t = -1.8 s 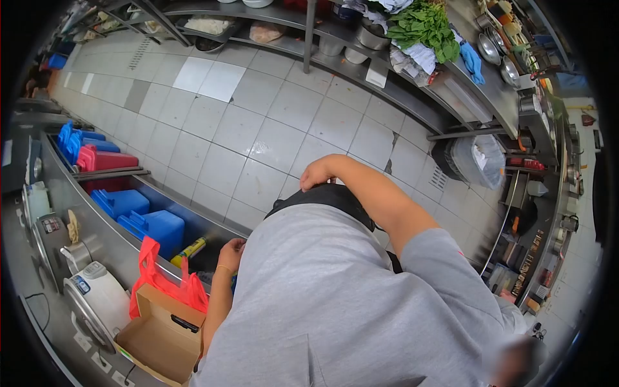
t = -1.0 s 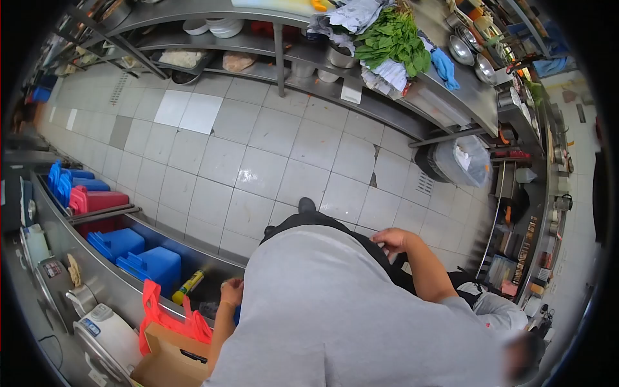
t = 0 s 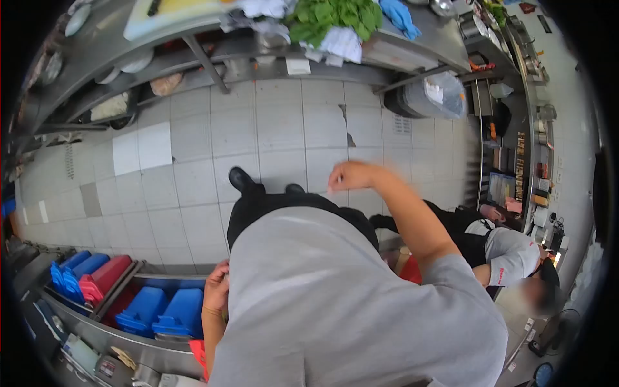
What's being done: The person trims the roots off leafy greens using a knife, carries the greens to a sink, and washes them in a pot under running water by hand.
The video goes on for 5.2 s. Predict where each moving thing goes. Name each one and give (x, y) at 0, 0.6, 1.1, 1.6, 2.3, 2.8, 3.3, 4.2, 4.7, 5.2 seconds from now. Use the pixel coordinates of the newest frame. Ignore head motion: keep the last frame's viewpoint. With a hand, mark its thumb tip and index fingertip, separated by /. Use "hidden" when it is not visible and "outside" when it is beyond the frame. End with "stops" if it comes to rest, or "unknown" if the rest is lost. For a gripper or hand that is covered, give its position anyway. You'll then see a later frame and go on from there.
cleaver with black handle: (155, 7) (155, 7) (155, 7) (155, 7) (155, 7) (155, 7) (155, 7) (155, 7) outside (118, 19)
blue cloth: (399, 16) (399, 16) (399, 16) (399, 16) (399, 16) (399, 16) (399, 16) (413, 3) outside outside
newspaper wrapping: (263, 14) (263, 14) (263, 14) outside outside outside outside outside outside outside
left hand: (229, 269)/(234, 267) (153, 154)/(151, 148) (225, 70)/(227, 64) (186, 50)/(185, 53) (146, 93)/(149, 89) (151, 70)/(156, 64) (195, 2)/outside outside outside (112, 30)/(107, 36)
right hand: (332, 191)/(334, 190) (301, 141)/(305, 138) (244, 13)/(250, 4) (236, 25)/outside (225, 8)/outside outside outside (415, 4)/(426, 7) outside (381, 6)/outside

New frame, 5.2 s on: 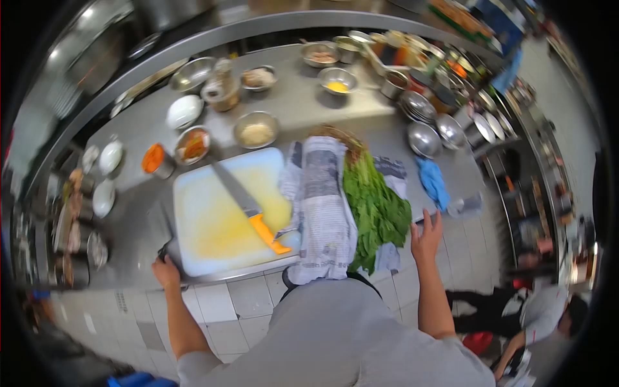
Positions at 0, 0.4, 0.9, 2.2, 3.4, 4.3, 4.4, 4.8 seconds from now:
long knife with yellow handle: (250, 208) (250, 208) (254, 213) (402, 157) (420, 162) (416, 162) (417, 168) (423, 166)
newspaper wrapping: (322, 208) (322, 208) (322, 208) (316, 198) (321, 235) stops
bunch of leafy greens: (373, 205) (373, 205) (373, 205) (350, 202) (349, 191) (349, 187) (344, 191) (345, 198)
left hand: (166, 253)/(161, 255) (202, 250)/(184, 242) (276, 228)/(267, 230) (326, 213)/(309, 192) (423, 184)/(408, 164) (420, 173)/(396, 150) (408, 169)/(374, 148) (410, 185)/(379, 159)
right hand: (414, 223)/(426, 208) (430, 193)/(437, 176) (432, 196)/(439, 178) (395, 188)/(396, 182) (426, 195)/(424, 199) (428, 198)/(426, 200) (431, 198)/(428, 201) (449, 195)/(446, 191)

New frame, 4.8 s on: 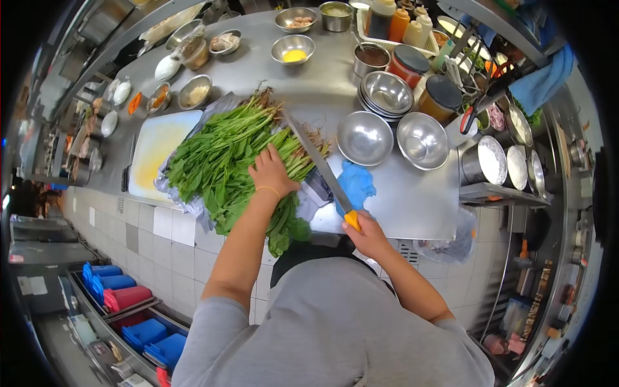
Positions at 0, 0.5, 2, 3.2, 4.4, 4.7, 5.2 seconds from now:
long knife with yellow handle: (324, 169) (328, 171) (294, 176) (298, 173) (428, 225) (440, 254) (482, 303)
bunch of leafy greens: (237, 172) (236, 170) hidden (230, 165) (263, 179) stops
bunch of root ends: hidden hidden (302, 148) (302, 148) (290, 123) (266, 109) (443, 175)
left hand: (302, 186)/(268, 143) (301, 171)/(267, 140) unknown
right hand: (344, 223)/(349, 215) (357, 232)/(364, 226) (337, 232)/(328, 204) (328, 210)/(317, 185) (401, 278)/(423, 261) (409, 297)/(432, 287) (452, 330)/(467, 325)

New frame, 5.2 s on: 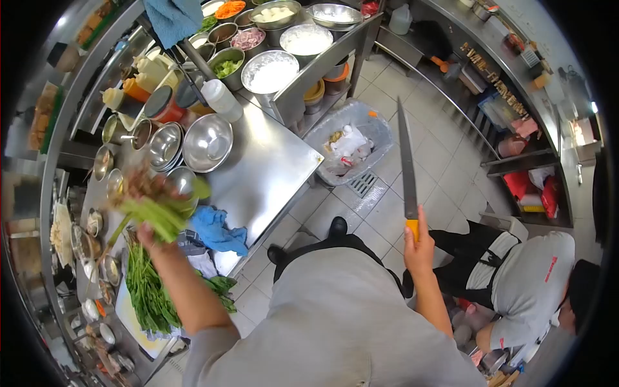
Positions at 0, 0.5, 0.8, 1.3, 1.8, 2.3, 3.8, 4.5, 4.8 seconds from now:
long knife with yellow handle: (408, 172) (434, 172) (401, 182) (364, 166) (355, 168) (384, 146) (146, 270) (142, 265) (142, 263)
bunch of root ends: (158, 201) (314, 92) (333, 101) (337, 109) (364, 148) (364, 148) hidden hidden hidden
single leafy stalk: hidden (319, 155) (319, 160) (305, 168) (302, 182) (322, 161) hidden hidden hidden
left hand: (145, 223)/(145, 178) (312, 85)/(320, 75) (340, 97)/(339, 91) (361, 110)/(346, 100) (307, 153)/(298, 153) (348, 120)/(342, 125) (151, 279)/(129, 274) (135, 276)/(130, 272) (134, 271)/(133, 269)
right hand: (407, 227)/(419, 204) (429, 224)/(443, 204) (409, 224)/(414, 204) (403, 198)/(386, 177) (393, 203)/(384, 181) (404, 200)/(411, 180) (168, 274)/(153, 266) stops

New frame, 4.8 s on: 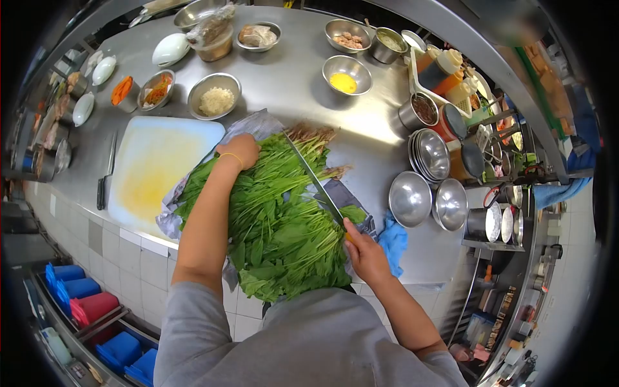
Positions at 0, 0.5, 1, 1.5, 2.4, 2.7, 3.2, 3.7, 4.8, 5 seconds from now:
long knife with yellow handle: (319, 187) (334, 202) (337, 203) (352, 182) (356, 184) (344, 187) (316, 189) (304, 182) (332, 171) (386, 188)
bunch of leafy greens: (269, 215) (273, 217) (274, 217) (277, 220) (271, 223) (274, 223) (273, 223) (268, 221) (276, 222) (280, 235)
left hand: (257, 150)/(250, 141) (275, 177)/(269, 159) (273, 168)/(259, 161) (272, 155)/(264, 155) (303, 195)/(300, 184) (284, 168)/(278, 151) (292, 190)/(256, 146) (281, 188)/(258, 149) (292, 186)/(261, 140) (325, 178)/(310, 109)
right hand: (347, 243)/(347, 218) (361, 255)/(358, 233) (363, 259)/(363, 237) (367, 235)/(370, 211) (372, 242)/(377, 220) (370, 241)/(372, 219) (353, 238)/(346, 214) (330, 221)/(322, 195) (358, 221)/(356, 193) (390, 243)/(399, 216)

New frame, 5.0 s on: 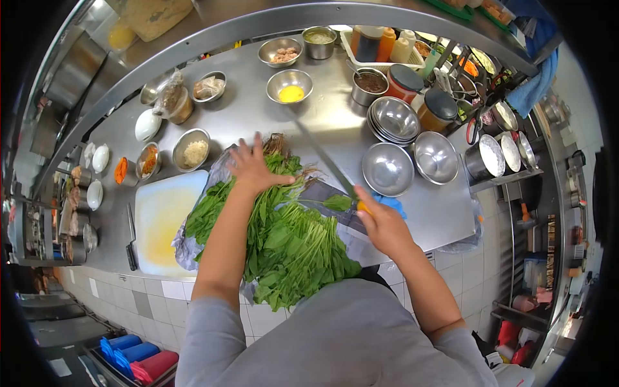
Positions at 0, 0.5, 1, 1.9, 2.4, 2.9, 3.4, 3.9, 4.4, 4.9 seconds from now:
long knife with yellow handle: (332, 166) (423, 208) (430, 219) (396, 241) (342, 234) (417, 252) (512, 277) (514, 250) (465, 227) (406, 236)
bunch of root ends: (280, 160) (282, 161) (244, 140) (209, 174) (172, 232) (199, 209) (515, 209) (471, 248) hidden hidden
left hand: (290, 181)/(255, 131) (278, 181)/(270, 144) (251, 152)/(244, 140) (229, 182)/(213, 162) (202, 237)/(192, 226) (230, 235)/(208, 190) (521, 235)/(513, 225) (337, 183)/(323, 171) (283, 163)/(278, 158) (284, 174)/(278, 172)
right hand: (359, 215)/(356, 186) (426, 265)/(435, 244) (427, 276)/(438, 257) (423, 285)/(416, 270) (381, 248)/(357, 243) (444, 285)/(446, 269) (496, 303)/(506, 295) (495, 283)/(501, 275) (454, 274)/(464, 260) (426, 270)/(429, 253)

